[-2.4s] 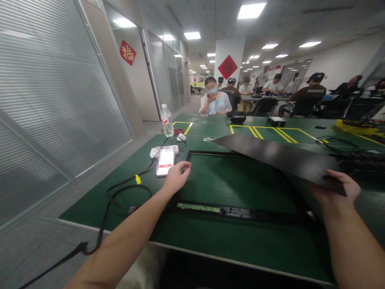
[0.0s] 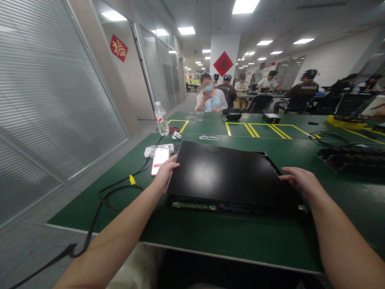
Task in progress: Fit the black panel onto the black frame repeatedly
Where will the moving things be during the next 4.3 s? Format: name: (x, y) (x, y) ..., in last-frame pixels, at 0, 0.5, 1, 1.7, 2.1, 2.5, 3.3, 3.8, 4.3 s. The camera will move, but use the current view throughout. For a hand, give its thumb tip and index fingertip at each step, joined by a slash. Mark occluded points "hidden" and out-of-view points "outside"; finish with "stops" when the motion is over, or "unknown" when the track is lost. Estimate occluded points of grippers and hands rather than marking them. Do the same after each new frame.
left hand: (180, 165)/(186, 152) (184, 165)/(188, 157) (185, 164)/(184, 159) (186, 164)/(186, 158) (186, 164)/(186, 159) (187, 165)/(188, 160) (187, 165)/(187, 160) (187, 166)/(186, 161) (187, 173)/(185, 169)
right hand: (282, 170)/(282, 169) (284, 169)/(283, 170) (285, 170)/(283, 173) (280, 174)/(280, 177) (281, 175)/(280, 177) stops

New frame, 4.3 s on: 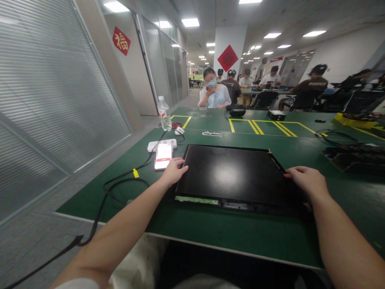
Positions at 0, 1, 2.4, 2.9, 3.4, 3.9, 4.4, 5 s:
left hand: (189, 168)/(188, 165) (187, 168)/(187, 163) (181, 168)/(179, 174) (183, 166)/(179, 169) (190, 160)/(181, 164) (189, 158)/(184, 162) (193, 161)/(182, 159) (192, 158)/(189, 156)

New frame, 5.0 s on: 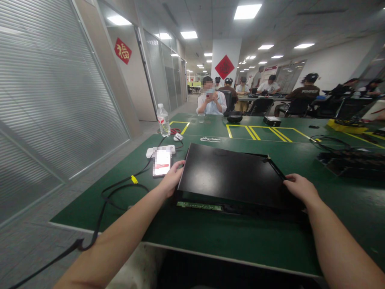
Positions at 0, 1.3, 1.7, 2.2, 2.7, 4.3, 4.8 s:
flat black rectangular panel: (234, 174) (233, 172) (233, 171) (233, 170) (236, 165) (317, 161) (318, 161)
left hand: (191, 165)/(187, 162) (187, 161)/(191, 159) (191, 168)/(192, 158) (191, 170)/(192, 156) (179, 164)/(184, 154) (196, 177)/(198, 175) (197, 178)/(199, 176)
right hand: (283, 181)/(283, 179) (284, 181)/(283, 178) (282, 178)/(281, 174) (282, 174)/(281, 177) (291, 165)/(281, 161) (315, 172)/(355, 168) (308, 173)/(341, 170)

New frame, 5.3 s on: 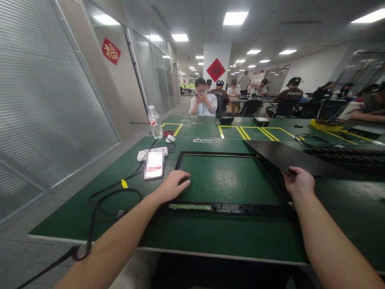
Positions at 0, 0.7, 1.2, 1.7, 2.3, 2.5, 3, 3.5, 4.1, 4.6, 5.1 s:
flat black rectangular panel: (296, 158) (291, 158) (291, 156) (254, 145) (218, 144) (212, 146) (208, 148) (227, 142) (226, 154) (211, 157) (209, 163)
left hand: (190, 181)/(192, 179) (190, 181)/(191, 179) (188, 180)/(191, 177) (188, 181)/(190, 177) (186, 178)/(189, 177) (186, 179)/(189, 177) (186, 180)/(189, 179) (186, 178)/(189, 176) (164, 157)/(172, 156) (148, 156)/(152, 154) (159, 161)/(166, 151)
right hand: (288, 164)/(298, 167) (287, 169)/(293, 166) (290, 168)/(297, 163) (280, 164)/(283, 150) (232, 158)/(241, 150) (225, 159)/(233, 151) (218, 161)/(227, 157) (257, 155)/(257, 145) (282, 163)/(271, 150) (270, 173)/(256, 158) (268, 169)/(267, 163)

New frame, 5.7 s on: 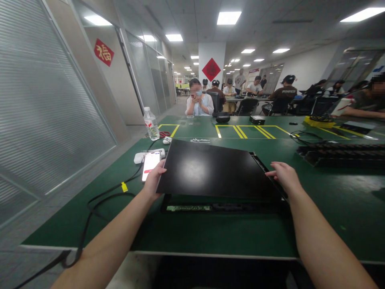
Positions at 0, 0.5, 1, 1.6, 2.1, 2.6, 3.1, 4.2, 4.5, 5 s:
flat black rectangular panel: (214, 171) (217, 172) (219, 173) (220, 173) (220, 173) (220, 174) (220, 174) (222, 177) stops
left hand: (166, 170)/(173, 159) (175, 173)/(182, 160) (177, 174)/(184, 163) (179, 175)/(180, 166) (180, 176)/(180, 166) (180, 177)/(181, 163) (180, 177)/(180, 166) (179, 178)/(179, 172) stops
right hand: (270, 165)/(269, 164) (273, 168)/(271, 168) (271, 170)/(270, 170) (270, 171)/(270, 171) stops

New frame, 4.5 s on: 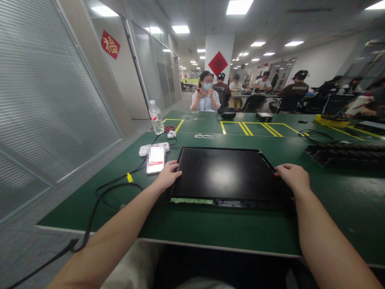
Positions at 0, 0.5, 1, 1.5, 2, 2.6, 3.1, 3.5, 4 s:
left hand: (181, 172)/(183, 167) (180, 172)/(182, 167) (181, 172)/(182, 168) (181, 174)/(183, 166) (176, 169)/(177, 164) (175, 172)/(175, 174) (173, 170)/(176, 169) (177, 165)/(175, 161) (180, 165)/(175, 162)
right hand: (278, 170)/(275, 171) (278, 169)/(275, 171) (278, 169)/(275, 171) (277, 171)/(275, 171) (277, 169)/(274, 171) (273, 169)/(270, 170) (271, 171)/(268, 171) stops

